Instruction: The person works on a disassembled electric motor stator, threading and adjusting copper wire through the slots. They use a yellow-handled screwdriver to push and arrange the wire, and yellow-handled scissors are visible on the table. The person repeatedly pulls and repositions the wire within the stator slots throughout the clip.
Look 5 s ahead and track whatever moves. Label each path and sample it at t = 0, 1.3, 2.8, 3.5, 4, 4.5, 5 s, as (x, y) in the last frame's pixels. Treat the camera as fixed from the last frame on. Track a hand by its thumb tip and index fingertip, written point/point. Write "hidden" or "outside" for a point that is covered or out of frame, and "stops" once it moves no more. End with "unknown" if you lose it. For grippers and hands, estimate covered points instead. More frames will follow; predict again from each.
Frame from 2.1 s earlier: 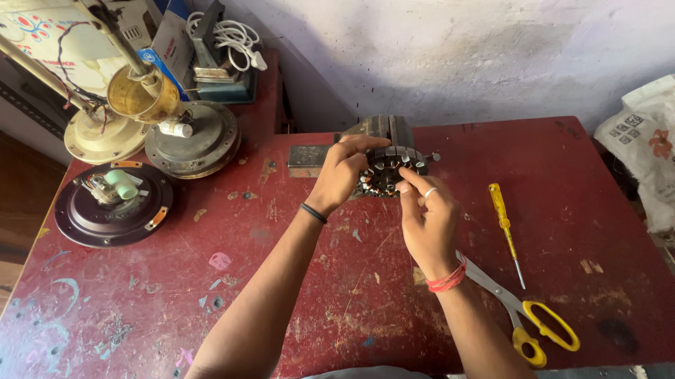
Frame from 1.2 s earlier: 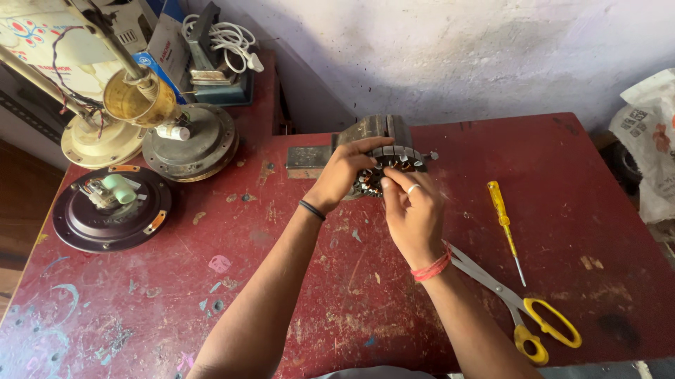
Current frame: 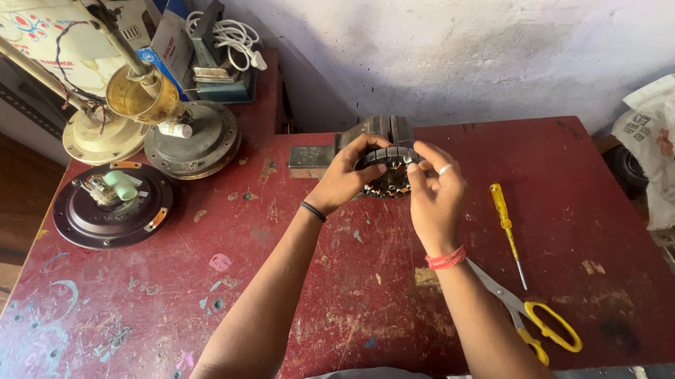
thin copper wire: (408, 226) (408, 201) (406, 217) (402, 223) (391, 242) stops
left hand: (383, 169)/(388, 149) (370, 165)/(390, 150) (386, 175)/(389, 154) (390, 174)/(389, 152) (392, 179)/(384, 150) (412, 332)/(402, 351) (402, 345)/(398, 359)
right hand: (411, 167)/(417, 145) (413, 200)/(414, 189) (412, 242)/(412, 233) (411, 258)/(408, 248) (394, 301)/(391, 297) (393, 298)/(392, 296) (392, 295)/(392, 292)

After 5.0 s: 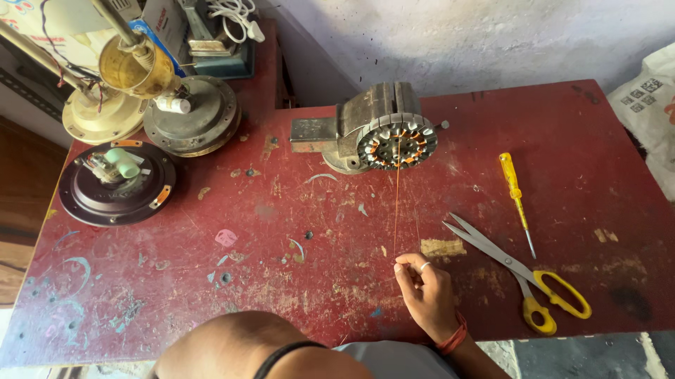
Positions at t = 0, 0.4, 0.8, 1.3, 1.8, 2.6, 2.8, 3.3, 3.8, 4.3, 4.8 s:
thin copper wire: (397, 211) (386, 192) (378, 202) (393, 187) (369, 200) (357, 172) (370, 175) (393, 195) (379, 188) (390, 205) (389, 203)
left hand: (405, 295)/(401, 309) (356, 228)/(360, 240) (337, 175)/(337, 176) (341, 178)/(340, 178) (343, 179)/(342, 180) (344, 179)/(343, 178) (344, 180)/(343, 179) (346, 179)/(343, 177) (346, 180)/(343, 180) (349, 181)/(349, 180) (357, 176)/(373, 176)
right hand: (397, 266)/(397, 263) (399, 258)/(399, 257) (388, 153)/(403, 144) (399, 186)/(390, 184) (391, 244)/(393, 229) (381, 140)/(398, 148) (387, 139)/(392, 144) (385, 263)/(389, 273) (387, 261)/(386, 269) (390, 266)/(394, 274) (390, 267)/(396, 275)

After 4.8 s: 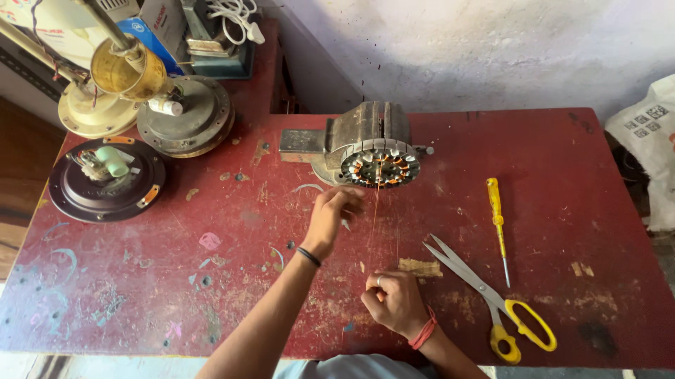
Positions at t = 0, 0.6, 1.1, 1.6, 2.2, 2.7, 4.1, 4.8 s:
thin copper wire: (374, 223) (372, 238) (384, 269) (380, 215) (377, 262) (365, 249) (372, 226) (361, 242)
left hand: (345, 194)/(361, 195) (358, 257)/(368, 255) (361, 338)/(384, 335) (344, 312)/(357, 302) (365, 259)/(382, 259) (359, 317)/(377, 303) (373, 189)/(363, 186) (370, 180)/(372, 177)
right hand: (368, 288)/(374, 297) (373, 281)/(376, 293) (407, 211)/(380, 221) (387, 206)/(381, 211) (374, 272)/(363, 282) (376, 238)/(366, 235) (397, 176)/(393, 167) (380, 146)/(378, 135)

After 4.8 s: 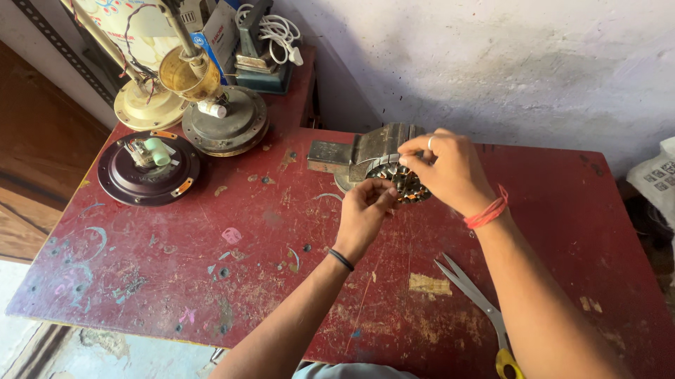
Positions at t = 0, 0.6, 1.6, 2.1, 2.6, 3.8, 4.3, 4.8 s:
thin copper wire: (380, 247) (379, 250) (402, 221) (406, 238) (406, 240) (410, 214) (396, 209) (383, 245)
left hand: (393, 191)/(395, 189) (391, 182)/(394, 187) (397, 237)/(402, 239) (396, 287)/(406, 286) (393, 298)/(403, 296) (405, 207)/(415, 205) (382, 212)/(392, 209) (366, 267)/(378, 262)
right hand: (407, 159)/(406, 150) (399, 151)/(400, 142) (404, 154)/(399, 148) (405, 153)/(402, 150) (411, 144)/(405, 142) (406, 173)/(411, 159) (408, 175)/(410, 161) (416, 176)/(411, 162)

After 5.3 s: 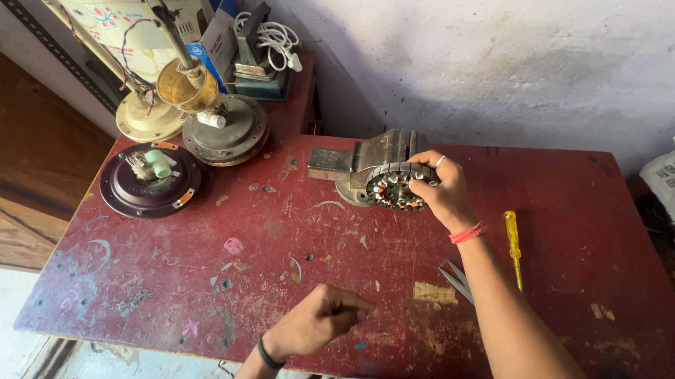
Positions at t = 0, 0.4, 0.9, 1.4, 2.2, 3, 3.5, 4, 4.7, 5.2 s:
thin copper wire: (382, 279) (376, 256) (400, 208) (372, 288) (379, 274) (435, 307) (404, 245) (390, 197) (410, 222) (401, 240)
left hand: (360, 316)/(379, 313) (356, 296)/(372, 269) (392, 200)/(408, 202) (332, 341)/(365, 339) (350, 361)/(362, 362) (388, 210)/(407, 184) (396, 191)/(388, 192) (381, 191)/(382, 194) (410, 232)/(406, 246) (388, 257)/(385, 277)
right hand: (413, 181)/(409, 169) (414, 183)/(412, 170) (415, 177)/(412, 165) (412, 181)/(415, 163) (398, 200)/(401, 187) (402, 206)/(401, 198) (403, 170)/(405, 160) (396, 152)/(395, 147) (404, 157)/(401, 151) (417, 165)/(409, 162)

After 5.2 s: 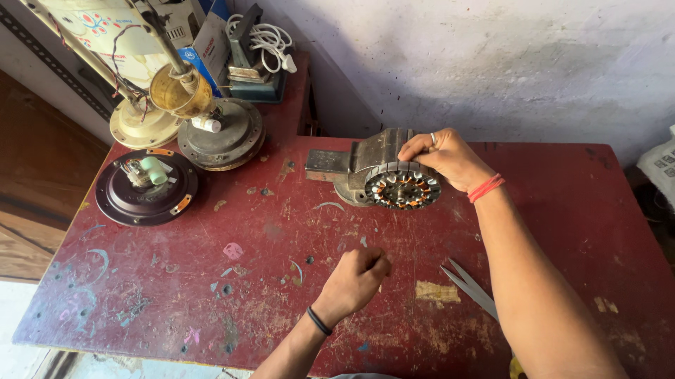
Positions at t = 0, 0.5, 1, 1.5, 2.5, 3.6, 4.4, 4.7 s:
thin copper wire: (399, 240) (394, 253) (400, 253) (400, 254) (395, 232) (407, 215) (409, 233) (406, 239)
left hand: (386, 257)/(383, 278) (388, 277)/(383, 297) (397, 283)/(385, 303) (398, 277)/(388, 286) (393, 252)/(406, 269) (398, 216)/(411, 219) (399, 241)/(412, 236) (384, 249)/(400, 247)
right hand: (413, 163)/(405, 160) (408, 176)/(401, 165) (398, 187)/(402, 164) (398, 188)/(404, 163) (413, 172)/(408, 162) (404, 189)/(402, 168) stops

